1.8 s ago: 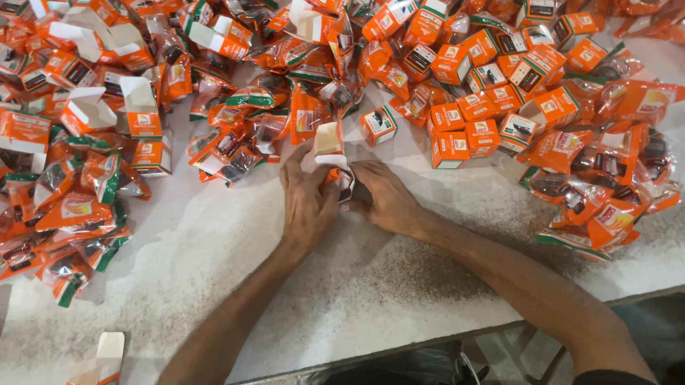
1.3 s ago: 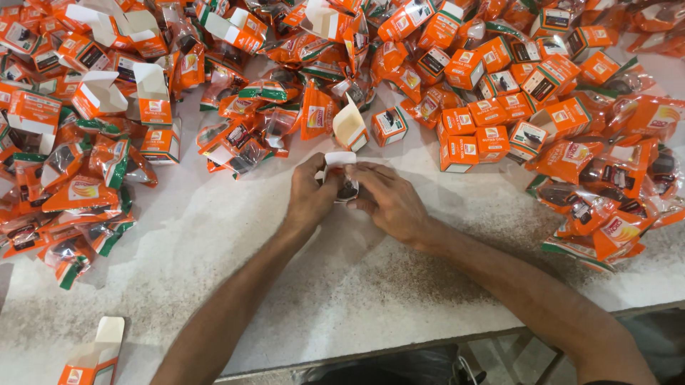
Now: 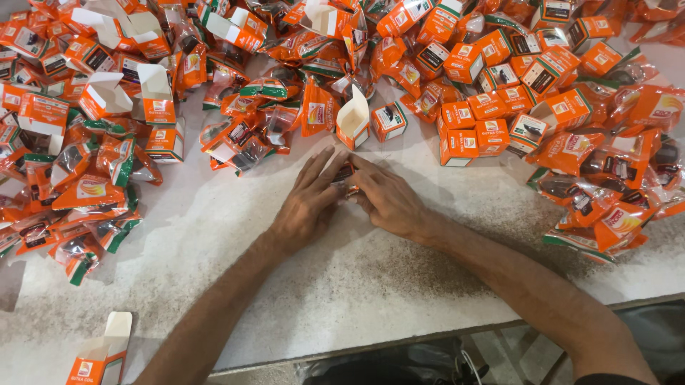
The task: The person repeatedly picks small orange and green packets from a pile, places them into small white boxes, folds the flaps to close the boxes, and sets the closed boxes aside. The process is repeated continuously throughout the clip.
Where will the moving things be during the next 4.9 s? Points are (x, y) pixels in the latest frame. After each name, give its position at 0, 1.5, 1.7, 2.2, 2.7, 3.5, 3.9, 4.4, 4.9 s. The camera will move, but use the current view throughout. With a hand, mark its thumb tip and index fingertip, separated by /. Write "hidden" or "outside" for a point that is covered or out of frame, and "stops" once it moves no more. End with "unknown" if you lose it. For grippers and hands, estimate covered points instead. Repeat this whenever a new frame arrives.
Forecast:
small orange carton: (346, 180) (512, 65) stops
small orange carton: (353, 121) (361, 180) (360, 179) (349, 168) (346, 168) (346, 178) (350, 180) (348, 178) (355, 183)
orange and green packet: (318, 110) (340, 175) (347, 172) (344, 169) (346, 172) (347, 177) hidden hidden hidden
left hand: (337, 201)/(348, 186) (335, 187)/(326, 160) (344, 194)/(344, 159) (350, 177)/(325, 146) (345, 176)/(344, 161) (333, 164)/(346, 163) (348, 175)/(346, 155) (350, 192)/(346, 178) (347, 202)/(349, 189)
right hand: (357, 198)/(351, 181) (356, 195)/(356, 159) (357, 200)/(355, 161) (356, 200)/(357, 154) (356, 198)/(364, 138) (366, 196)/(354, 172) (364, 196)/(362, 170) (359, 196)/(368, 168) (362, 196)/(355, 164)

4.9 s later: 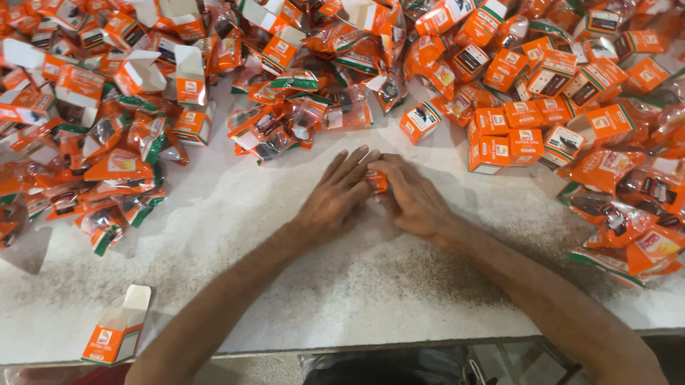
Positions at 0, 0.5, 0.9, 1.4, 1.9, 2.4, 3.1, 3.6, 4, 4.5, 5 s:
small orange carton: (375, 181) (494, 86) stops
small orange carton: (190, 79) (198, 30) (381, 170) (374, 178) (371, 175) (371, 182) (361, 178) (362, 183) (364, 183) stops
orange and green packet: (262, 126) (262, 126) (262, 126) (342, 190) (374, 182) (371, 181) (363, 183) hidden hidden hidden hidden
left hand: (364, 199)/(368, 186) (213, 62)/(180, 35) (284, 172)/(305, 140) (342, 202)/(343, 191) (366, 203)/(373, 170) (365, 176)/(359, 163) (362, 195)/(354, 164) (363, 187)/(355, 178) (361, 184)/(356, 177) (366, 208)/(370, 183) (362, 199)/(366, 183)
right hand: (379, 194)/(375, 162) (372, 189)/(384, 145) (373, 192)/(384, 151) (373, 203)/(377, 170) (367, 208)/(371, 170) (365, 208)/(368, 168) (364, 207)/(367, 166) (370, 205)/(365, 170) (368, 201)/(373, 178) (373, 200)/(384, 168) (368, 203)/(379, 164)

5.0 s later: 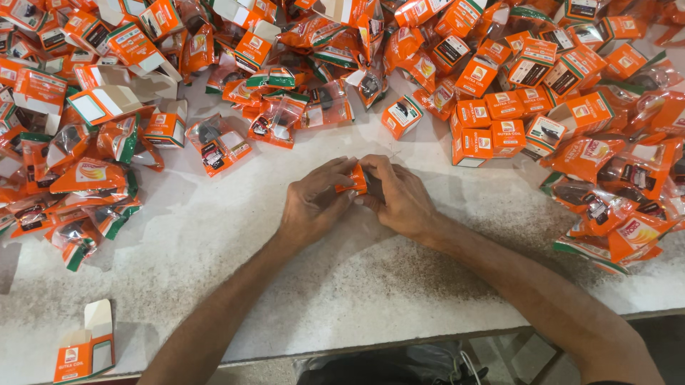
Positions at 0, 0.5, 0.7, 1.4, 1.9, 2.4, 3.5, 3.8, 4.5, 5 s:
small orange carton: (353, 179) (353, 183) (356, 184) (346, 184) (342, 184) (338, 181) (352, 186) (348, 190) (401, 89) (401, 89)
small orange carton: (166, 127) (166, 127) (166, 127) (166, 127) (166, 127) (166, 127) (166, 127) (166, 127) (265, 104) (343, 181)
left hand: (349, 196)/(353, 179) (347, 199)/(347, 177) (347, 205)/(350, 187) (328, 183)/(334, 159) (337, 195)/(336, 172) (338, 189)/(340, 174) (339, 204)/(342, 191) (339, 218)/(352, 198) (269, 141)/(254, 128) (241, 134)/(233, 124)
right hand: (355, 199)/(365, 160) (355, 205)/(362, 165) (353, 205)/(363, 165) (350, 211)/(353, 178) (348, 216)/(359, 179) (354, 211)/(338, 180) (353, 208)/(360, 184) (355, 214)/(349, 173) (354, 203)/(355, 152) (347, 205)/(348, 169)

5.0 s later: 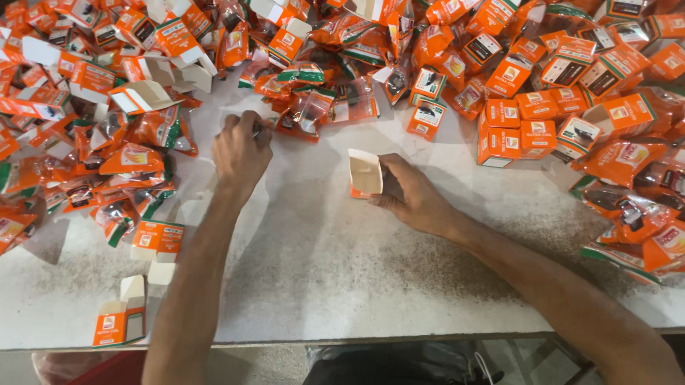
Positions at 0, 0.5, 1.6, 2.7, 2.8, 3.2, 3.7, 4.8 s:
small orange carton: (428, 84) (428, 84) (428, 84) (428, 84) (428, 84) (442, 81) hidden hidden
small orange carton: (365, 176) (366, 168) (362, 176) (366, 186) (365, 186) (415, 148) hidden hidden
orange and green packet: (255, 128) (368, 184) (361, 180) hidden hidden hidden hidden hidden
small orange carton: (620, 117) (620, 117) (620, 117) (620, 117) (620, 117) (620, 117) hidden outside
bunch of closed orange cartons: (517, 128) (517, 128) (517, 128) (517, 128) (517, 128) (517, 128) (599, 105) (588, 101)
heap of orange and green packets: (637, 206) (637, 206) (637, 206) (637, 206) (637, 206) (668, 215) outside outside
left hand: (268, 127)/(261, 117) (355, 205)/(367, 178) (341, 179)/(356, 171) (352, 210)/(355, 203) (352, 211)/(354, 202) (434, 183)/(420, 99) (561, 151)/(557, 72) (404, 256)/(404, 223)
right hand: (367, 201)/(370, 165) (375, 203)/(368, 165) (376, 203)/(369, 177) (368, 207)/(373, 168) (373, 206)/(368, 165) (473, 228)/(512, 181) (582, 195)/outside outside

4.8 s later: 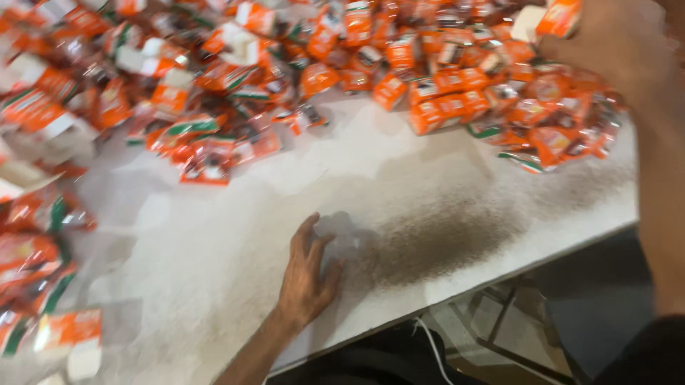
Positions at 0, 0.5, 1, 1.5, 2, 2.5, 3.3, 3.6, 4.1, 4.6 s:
small orange carton: (550, 21) (305, 203) (312, 207) (308, 225) (300, 235) (296, 231) (305, 221) (325, 228) (312, 215) (295, 209)
orange and green packet: (209, 163) (209, 163) (209, 163) (209, 163) (209, 163) (209, 163) (209, 163) (259, 154) (297, 223) (293, 206)
orange carton with open white flap: outside outside (165, 239) (169, 242) (169, 242) (169, 242) (176, 154) (181, 103) stops
orange carton with open white flap: (71, 334) (71, 334) (174, 197) (177, 200) (177, 200) (177, 200) (205, 101) hidden hidden hidden
left hand: (340, 262)/(332, 234) outside (208, 228)/(150, 210) (100, 198)/(39, 199) outside (210, 63)/(195, 40) (200, 186)/(157, 142) (279, 183)/(258, 145) (300, 246)/(298, 234) (296, 214)/(283, 199)
right hand: (541, 50)/(569, 17) (322, 219)/(317, 180) (327, 220)/(321, 188) (324, 241)/(312, 208) (316, 254)/(305, 221) (312, 250)/(305, 216) (317, 241)/(312, 203) (334, 248)/(330, 213) (314, 235)/(309, 202) (308, 238)/(306, 199)

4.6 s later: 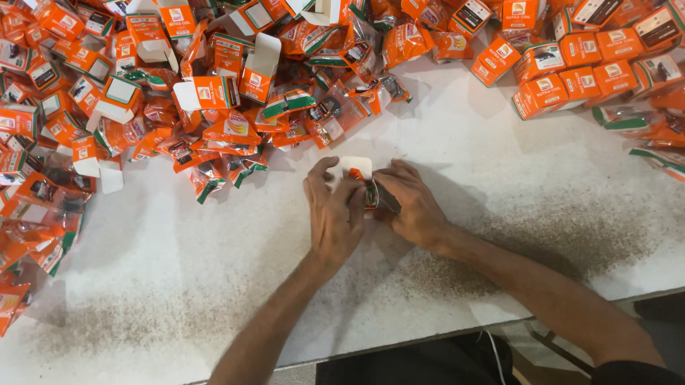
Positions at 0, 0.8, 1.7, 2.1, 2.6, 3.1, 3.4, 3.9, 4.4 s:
small orange carton: (361, 187) (361, 191) (370, 198) (424, 127) (501, 47) stops
small orange carton: hidden hidden hidden hidden (391, 160) (378, 180) (377, 189) (367, 183) (360, 178)
orange and green packet: (336, 115) (336, 115) (336, 115) (336, 115) (336, 115) (337, 187) (377, 191) (368, 185) (358, 180)
left hand: (360, 191)/(348, 174) (361, 186)/(363, 181) (361, 223)/(363, 207) (312, 153)/(297, 152) (354, 174)/(364, 134) (336, 188)/(324, 181) (368, 206)/(374, 180) (370, 183)/(350, 155) (366, 178)/(361, 172)
right hand: (369, 216)/(372, 176) (373, 212)/(369, 190) (374, 214)/(377, 192) (403, 169)/(420, 130) (388, 185)/(397, 145) (379, 205)/(383, 168) (382, 207)/(375, 173) (375, 207)/(373, 169) (379, 212)/(374, 172)

